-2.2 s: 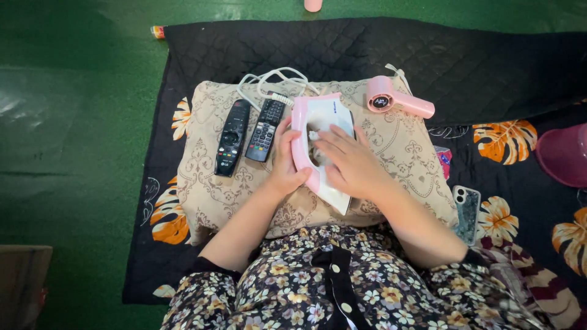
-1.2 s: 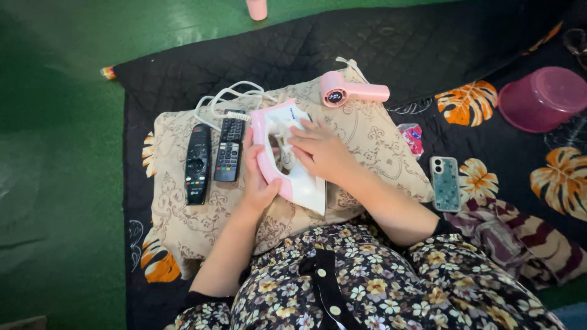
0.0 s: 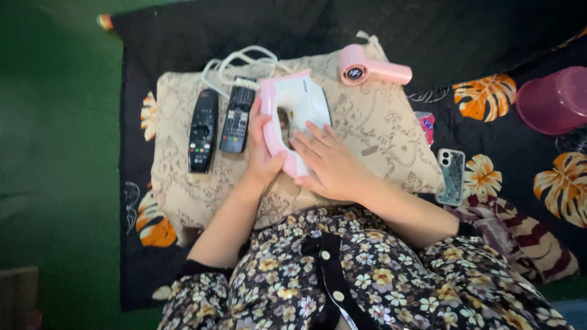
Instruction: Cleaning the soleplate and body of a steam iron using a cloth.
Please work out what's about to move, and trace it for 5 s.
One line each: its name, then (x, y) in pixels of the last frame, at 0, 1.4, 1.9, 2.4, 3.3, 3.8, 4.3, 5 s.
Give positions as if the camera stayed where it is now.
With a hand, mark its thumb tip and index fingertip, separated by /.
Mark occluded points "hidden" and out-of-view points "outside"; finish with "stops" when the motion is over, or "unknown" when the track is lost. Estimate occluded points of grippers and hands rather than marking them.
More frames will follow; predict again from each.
pink and white steam iron: (296, 119) (297, 124) (297, 123) (299, 123) (298, 126) (299, 132) (307, 140) (303, 131)
small white cloth: hidden (310, 110) (316, 165) (306, 92) (313, 153) (296, 76) (261, 93) (318, 125)
right hand: (298, 180)/(295, 143) (315, 112)/(314, 102) (327, 173)/(323, 165) (315, 92)/(313, 85) (327, 159)/(323, 152) (304, 79)/(304, 74) (268, 101)/(265, 95) (327, 128)/(324, 122)

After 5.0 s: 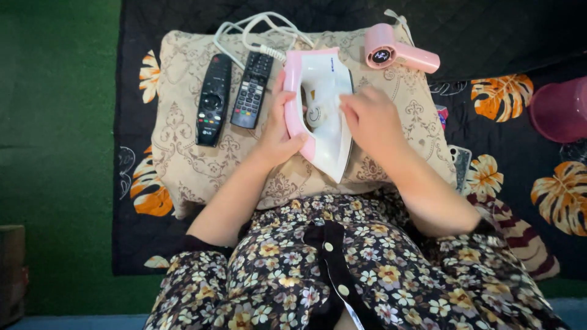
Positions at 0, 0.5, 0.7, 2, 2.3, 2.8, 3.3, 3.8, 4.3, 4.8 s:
small white cloth: (336, 104) (330, 147) (331, 117) (334, 87) (315, 54) (308, 57) (330, 145) (333, 128) (337, 108) (325, 167)
right hand: (345, 108)/(343, 101) (342, 156)/(340, 148) (345, 119)/(342, 113) (341, 93)/(342, 87) (321, 60)/(324, 57) (317, 62)/(319, 59) (344, 150)/(344, 146) (341, 133)/(341, 127) (344, 114)/(345, 108) (336, 175)/(335, 167)

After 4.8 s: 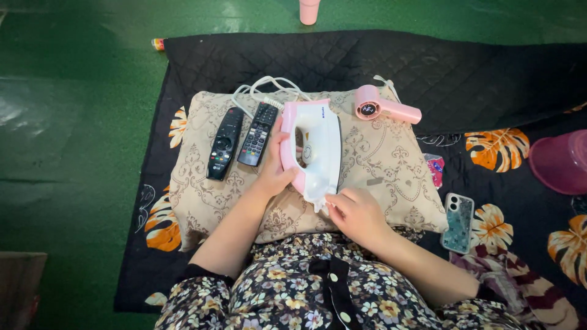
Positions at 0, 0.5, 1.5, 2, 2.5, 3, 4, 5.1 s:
small white cloth: (320, 199) (324, 198) (324, 188) (328, 142) (326, 191) (326, 159) (331, 161) (354, 159)
right hand: (331, 207)/(329, 199) (335, 203)/(335, 195) (337, 192)/(336, 185) (341, 147)/(340, 137) (338, 196)/(336, 189) (341, 165)/(340, 155) (338, 175)/(340, 154) (361, 161)/(365, 157)

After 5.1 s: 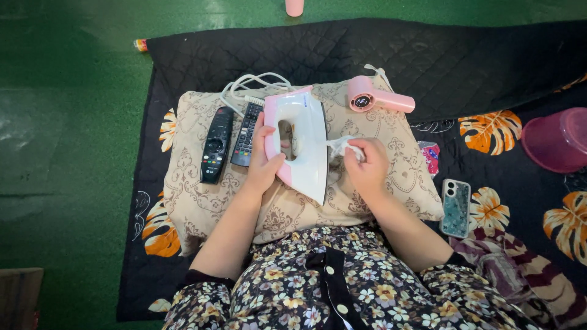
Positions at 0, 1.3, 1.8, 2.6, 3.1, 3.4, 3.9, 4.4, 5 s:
small white cloth: (343, 148) (318, 164) (311, 97) (313, 167) (310, 144) (303, 101) (314, 138) (314, 168) (295, 95)
right hand: (350, 149)/(353, 144) (322, 169)/(318, 160) (305, 109)/(308, 104) (322, 175)/(316, 164) (318, 148)/(311, 141) (304, 105)/(305, 98) (320, 141)/(315, 135) (321, 173)/(317, 166) (299, 98)/(300, 93)

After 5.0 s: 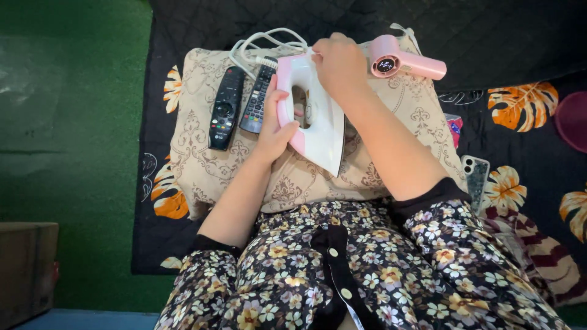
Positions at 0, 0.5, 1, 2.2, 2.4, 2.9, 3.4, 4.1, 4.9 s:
small white cloth: (312, 54) (270, 77) (275, 103) (336, 146) (337, 156) (329, 84) (287, 67) (277, 116) (334, 85)
left hand: (295, 125)/(288, 96) (298, 127)/(280, 88) (299, 128)/(266, 84) (297, 129)/(275, 80) (297, 130)/(275, 81) (296, 128)/(276, 81) (295, 125)/(268, 80) (304, 129)/(259, 85) (300, 126)/(267, 82)
right hand: (316, 58)/(317, 52) (278, 83)/(273, 77) (285, 110)/(278, 102) (342, 156)/(334, 148) (339, 169)/(333, 160) (330, 90)/(328, 85) (296, 68)/(294, 65) (286, 124)/(278, 119) (336, 88)/(336, 84)

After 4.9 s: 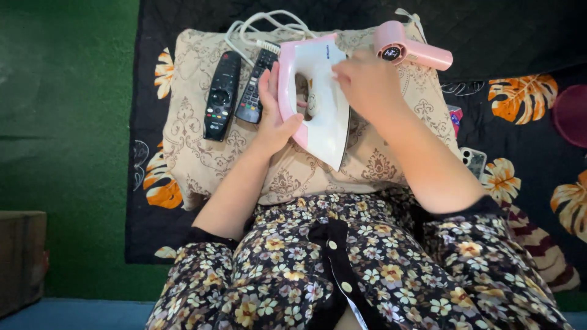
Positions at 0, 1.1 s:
small white cloth: (336, 72) (333, 152)
right hand: (338, 75)/(338, 71) (339, 159)/(331, 152)

